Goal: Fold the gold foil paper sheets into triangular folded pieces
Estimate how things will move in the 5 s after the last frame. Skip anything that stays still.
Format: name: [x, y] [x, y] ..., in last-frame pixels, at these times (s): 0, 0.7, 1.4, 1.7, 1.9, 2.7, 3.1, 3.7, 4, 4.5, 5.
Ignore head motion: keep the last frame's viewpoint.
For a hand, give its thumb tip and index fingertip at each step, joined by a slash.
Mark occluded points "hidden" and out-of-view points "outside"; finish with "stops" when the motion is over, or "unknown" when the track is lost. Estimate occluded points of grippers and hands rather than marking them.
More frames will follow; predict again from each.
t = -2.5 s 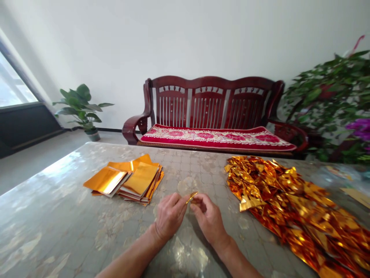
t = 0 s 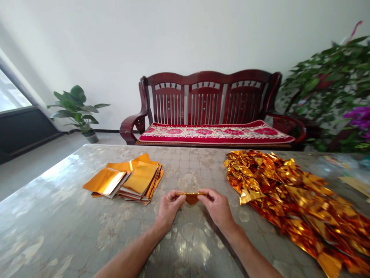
left hand: [187, 196]/[186, 197] [185, 193]/[184, 195] [185, 194]/[184, 196] [186, 196]/[184, 198] [186, 196]/[185, 199] [188, 200]/[188, 202] [185, 197]/[185, 199] [187, 194]/[184, 196] [185, 194]/[184, 196] [184, 198]/[185, 195] [181, 201]/[184, 202]
right hand: [200, 195]/[198, 192] [204, 190]/[199, 187] [202, 192]/[200, 192] [202, 192]/[200, 188] [202, 193]/[200, 187] [203, 195]/[197, 194] [204, 199]/[198, 194] [201, 193]/[200, 196] [201, 195]/[200, 195] [200, 199]/[196, 198] [199, 201]/[192, 201]

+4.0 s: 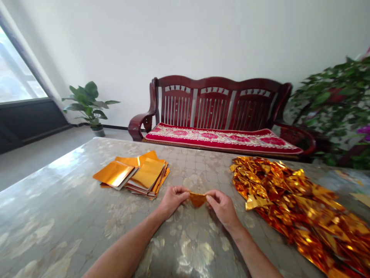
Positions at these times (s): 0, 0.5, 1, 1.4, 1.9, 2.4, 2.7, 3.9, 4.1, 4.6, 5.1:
left hand: [192, 193]/[190, 195] [190, 197]/[191, 194] [186, 200]/[190, 201] [191, 201]/[194, 204] [188, 202]/[194, 206] [190, 202]/[195, 205] [192, 203]/[196, 207] [193, 204]/[197, 205] [192, 203]/[196, 204] [191, 202]/[188, 206] [186, 202]/[194, 200]
right hand: [207, 196]/[205, 196] [207, 199]/[202, 199] [205, 202]/[198, 201] [206, 205]/[200, 204] [205, 206]/[199, 207] [204, 205]/[199, 207] [204, 204]/[197, 206] [200, 205]/[194, 204] [200, 205]/[195, 204] [202, 203]/[196, 201] [204, 203]/[196, 201]

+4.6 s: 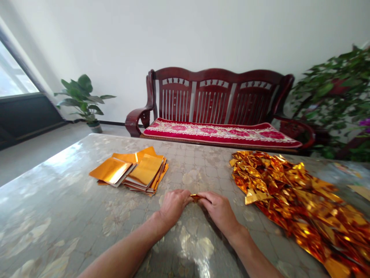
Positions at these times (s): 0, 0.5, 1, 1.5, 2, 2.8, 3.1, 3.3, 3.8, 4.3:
left hand: [191, 197]/[187, 201] [186, 198]/[194, 195] [189, 199]/[189, 203] [189, 197]/[189, 201] [190, 199]/[190, 203] [189, 207]/[194, 209] [191, 198]/[192, 202] [190, 194]/[192, 196] [191, 194]/[197, 195] [191, 197]/[195, 197]
right hand: [202, 199]/[195, 197] [203, 199]/[196, 196] [204, 198]/[197, 196] [201, 199]/[196, 198] [201, 200]/[194, 198] [200, 202]/[193, 205] [201, 198]/[193, 194] [203, 195]/[197, 191] [201, 195]/[195, 190] [201, 196]/[195, 193]

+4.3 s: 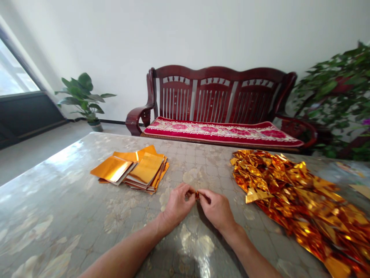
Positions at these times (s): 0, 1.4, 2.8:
left hand: [191, 195]/[196, 196] [191, 196]/[194, 188] [185, 188]/[194, 187]
right hand: [202, 195]/[195, 191] [201, 193]/[197, 194] [209, 193]/[203, 193]

